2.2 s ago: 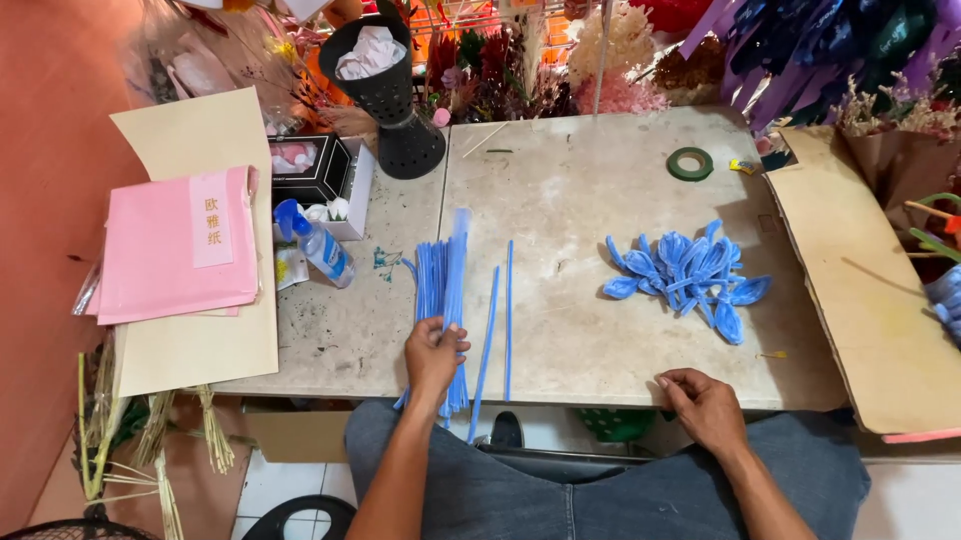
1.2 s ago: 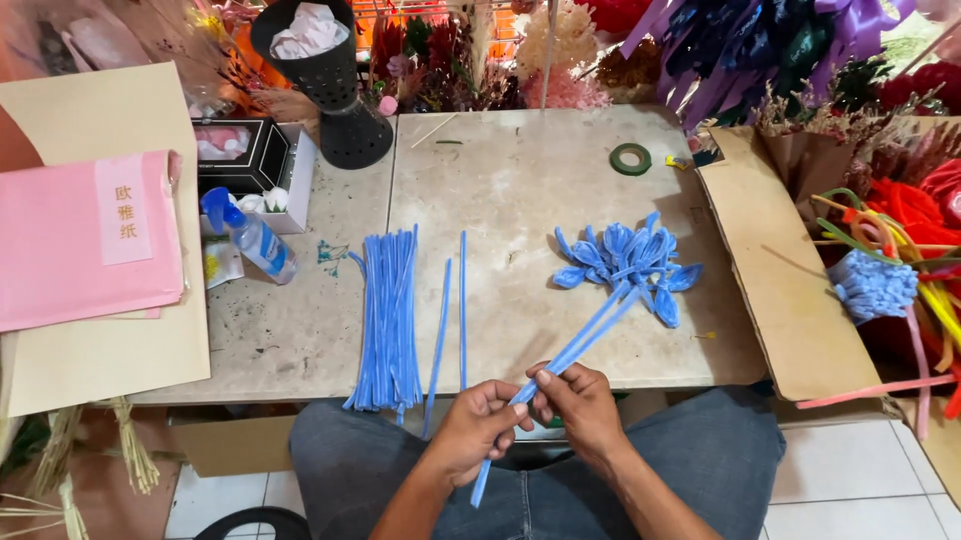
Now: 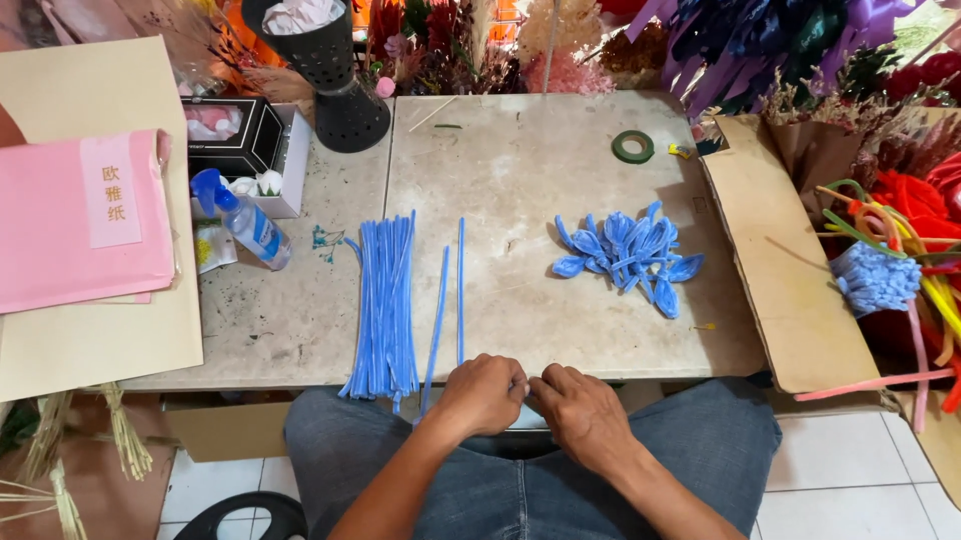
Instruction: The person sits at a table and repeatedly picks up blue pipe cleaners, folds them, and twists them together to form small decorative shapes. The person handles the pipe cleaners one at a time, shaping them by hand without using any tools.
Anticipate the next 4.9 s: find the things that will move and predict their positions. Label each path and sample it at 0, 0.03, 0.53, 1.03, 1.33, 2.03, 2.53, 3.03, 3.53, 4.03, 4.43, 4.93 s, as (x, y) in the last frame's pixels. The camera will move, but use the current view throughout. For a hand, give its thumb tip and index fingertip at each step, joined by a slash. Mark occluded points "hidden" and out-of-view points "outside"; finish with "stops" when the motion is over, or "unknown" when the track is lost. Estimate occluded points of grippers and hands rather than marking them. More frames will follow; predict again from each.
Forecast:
blue pipe cleaner: hidden hidden (568, 429) (534, 409) (537, 407) (540, 403) (551, 404) (531, 370) (528, 371) (536, 389) (535, 388) (553, 432)
blue pipe cleaner: hidden hidden (583, 445) (559, 416) (562, 414) (552, 415) (557, 418) (551, 429) (536, 372) (545, 391) (620, 384) hidden
left hand: (518, 387)/(519, 399) (518, 388)/(518, 400) (529, 393)/(534, 404) (542, 376)/(554, 393) (550, 381)/(552, 407) (546, 383)/(524, 403) (551, 389)/(525, 410) (539, 385)/(520, 408) (533, 387)/(528, 398) (528, 380)/(524, 395) (524, 378)/(527, 387) (562, 438)/(536, 434)
right hand: (532, 395)/(539, 392) (528, 396)/(541, 396) (537, 402)/(552, 415) (553, 352)/(552, 363) (553, 348)/(552, 359) (544, 357)/(538, 358) (555, 349)/(552, 351) (532, 368)/(523, 386) (533, 378)/(537, 404) (548, 382)/(538, 403) (524, 398)/(521, 364) (548, 441)/(565, 462)

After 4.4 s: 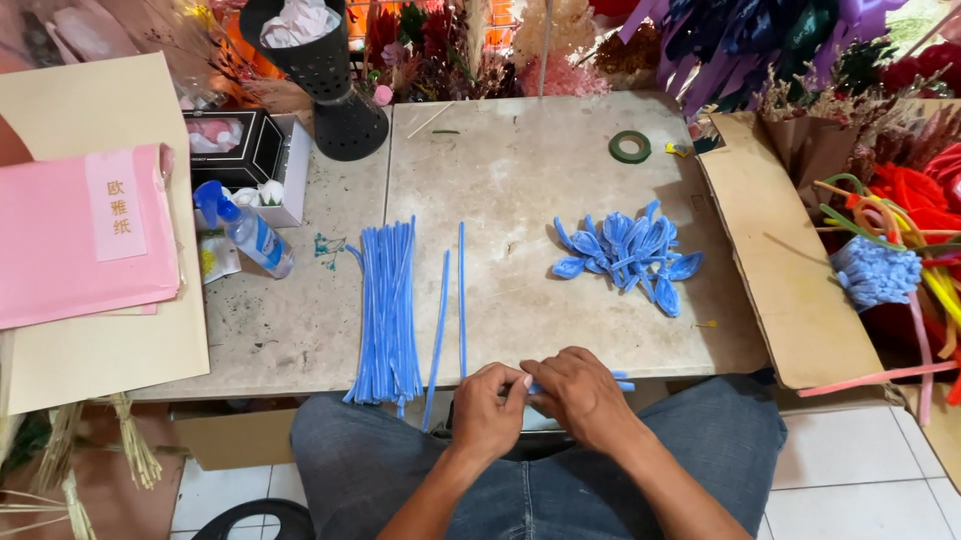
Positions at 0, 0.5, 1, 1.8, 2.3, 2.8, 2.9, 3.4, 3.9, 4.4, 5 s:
blue pipe cleaner: (536, 388) (554, 432) (547, 417) (536, 397) (552, 393) (546, 419) (544, 426) (547, 434) (534, 426) (539, 412) (538, 416)
blue pipe cleaner: (620, 382) hidden hidden (542, 401) (557, 398) (568, 415) (568, 418) (571, 433) (576, 421) stops
left hand: (525, 378)/(528, 387) (563, 437)/(538, 435) (545, 435)/(532, 446) (530, 376)/(529, 387) (540, 378)/(540, 386) (524, 365)/(523, 363) (526, 369)/(525, 362) (539, 391)/(541, 377) (539, 374)/(544, 361) (537, 412)/(536, 420) (538, 411)/(540, 419)
right hand: (525, 399)/(521, 365) (548, 441)/(566, 461) (537, 444)/(570, 460) (536, 372)/(531, 381) (545, 378)/(544, 376) (550, 375)/(537, 372) (548, 382)/(541, 371) (555, 375)/(552, 379) (534, 401)/(544, 420) (541, 384)/(553, 414) (539, 389)/(531, 391)

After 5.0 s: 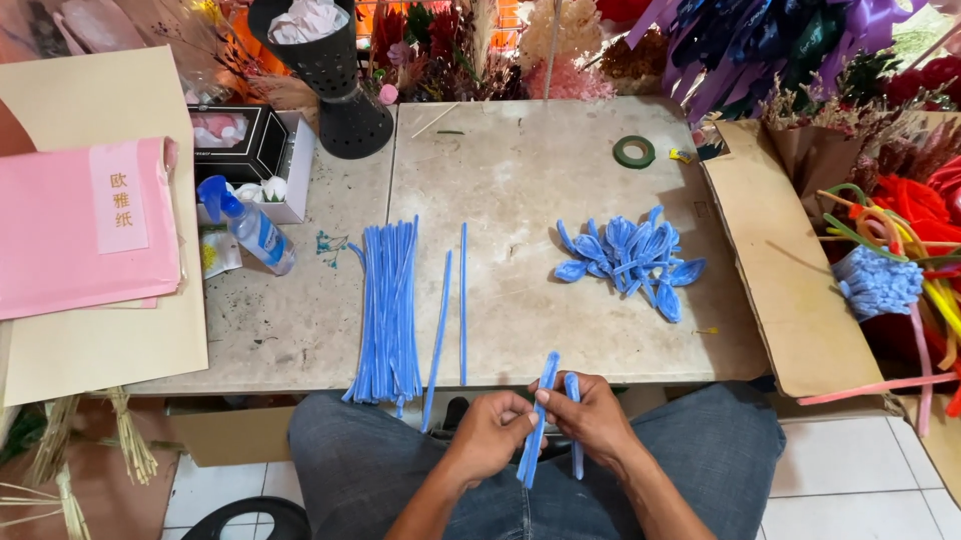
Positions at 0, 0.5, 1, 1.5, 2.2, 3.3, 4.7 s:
blue pipe cleaner: (538, 418) (535, 413) (545, 392) (540, 408) (544, 389) (544, 388) (540, 397)
blue pipe cleaner: (575, 420) (586, 410) (580, 407) (635, 398) (606, 387) (613, 385) (578, 413)
left hand: (538, 413)/(540, 422) (528, 408)/(526, 415) (540, 410)/(539, 394) (527, 395)/(521, 406) (525, 394)/(530, 389) (525, 398)/(527, 386) (537, 398)/(541, 399)
right hand: (540, 391)/(531, 393) (553, 375)/(546, 375) (552, 375)/(548, 384) (541, 402)/(538, 387) (575, 384)/(570, 382) (577, 381)/(575, 376) (547, 384)/(544, 388)

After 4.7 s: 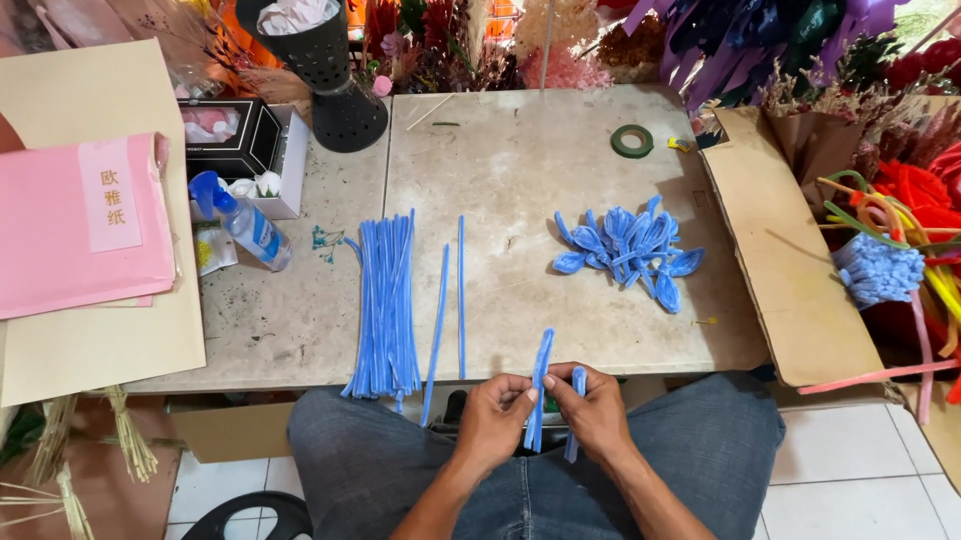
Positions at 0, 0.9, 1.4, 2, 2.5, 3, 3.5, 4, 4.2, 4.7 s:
blue pipe cleaner: (539, 390) (536, 387) (536, 364) (538, 401) (535, 384) (537, 390) (523, 383) (523, 383) (523, 385) (529, 389)
blue pipe cleaner: (577, 405) (563, 412) (582, 395) (627, 392) (574, 398) (570, 404) (551, 397) (581, 408) (593, 413) (625, 426)
left hand: (536, 391)/(540, 391) (534, 385)/(543, 379) (516, 385)/(525, 368) (515, 390)/(520, 395) (528, 382)/(537, 390) (541, 390)/(549, 398) (528, 378)/(533, 385) (521, 377)/(523, 385) (515, 375)/(518, 389) (529, 385)/(532, 391)
right hand: (546, 377)/(542, 381) (542, 378)/(539, 377) (553, 380)/(552, 375) (550, 404)/(548, 396) (548, 372)/(547, 388) (545, 370)/(542, 385) (535, 388)/(522, 367) (533, 398)/(516, 371) (555, 399)/(540, 406) (530, 398)/(523, 375)

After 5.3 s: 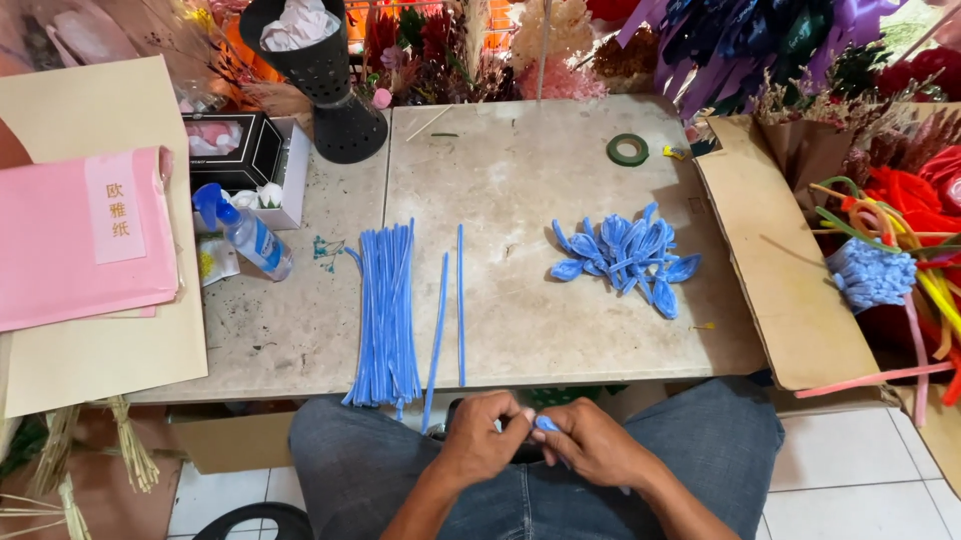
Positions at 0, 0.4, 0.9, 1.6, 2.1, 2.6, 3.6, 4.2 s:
blue pipe cleaner: (508, 422) (506, 424) (534, 429) (517, 457) (504, 477) (488, 483) hidden (486, 470)
blue pipe cleaner: (548, 424) (566, 430) (577, 416) (559, 382) (545, 401) (546, 418) (538, 400) (541, 388)
left hand: (529, 411)/(511, 430) (536, 399)/(541, 419) (518, 393)/(516, 375) (553, 403)/(554, 403) (549, 399)/(551, 405) (546, 413)/(546, 430) (535, 400)/(524, 412) (534, 396)/(538, 416)
right hand: (529, 429)/(547, 457) (537, 417)/(539, 446) (586, 362)/(549, 360) (567, 364)/(547, 346) (549, 388)/(537, 381) (573, 372)/(562, 372) (549, 402)/(548, 392) (558, 384)/(555, 394)

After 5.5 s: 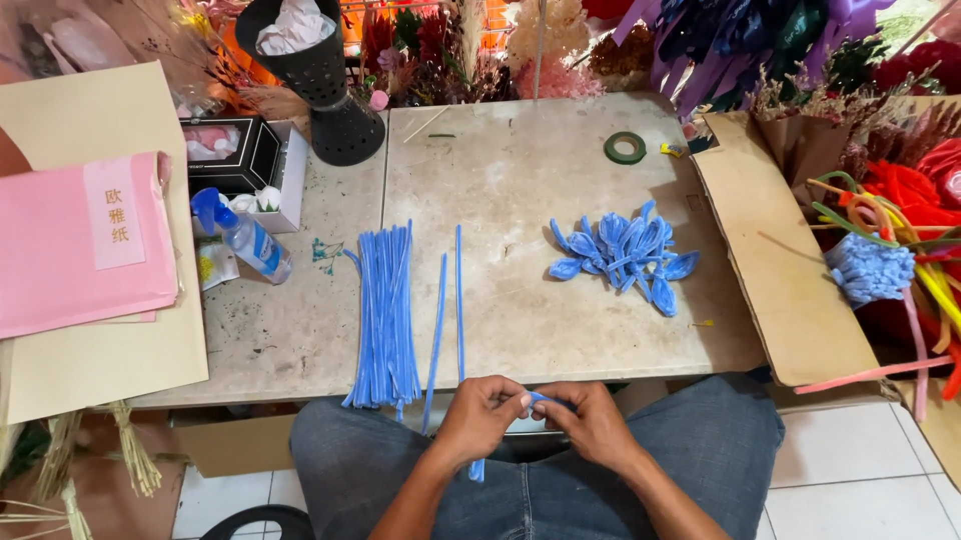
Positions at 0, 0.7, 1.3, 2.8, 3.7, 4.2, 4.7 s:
blue pipe cleaner: (478, 469) (473, 452) (470, 440) (480, 467) (473, 477) (465, 482) hidden
blue pipe cleaner: (539, 399) (541, 433) (494, 382) (518, 381) (521, 401) (515, 424) (525, 407)
blue pipe cleaner: (459, 303) (459, 303) (459, 303) (561, 372) (555, 373) (501, 402) (545, 356)
left hand: (532, 395)/(532, 406) (543, 439)/(526, 439) (477, 360)/(478, 362) (522, 389)/(513, 365) (524, 393)/(534, 399) (529, 406)/(531, 407) (525, 404)/(522, 415)
right hand: (535, 400)/(527, 410) (535, 441)/(568, 455) (527, 414)/(528, 365) (528, 400)/(536, 402) (532, 397)/(531, 402) (547, 405)/(547, 411) (548, 402)/(553, 406)

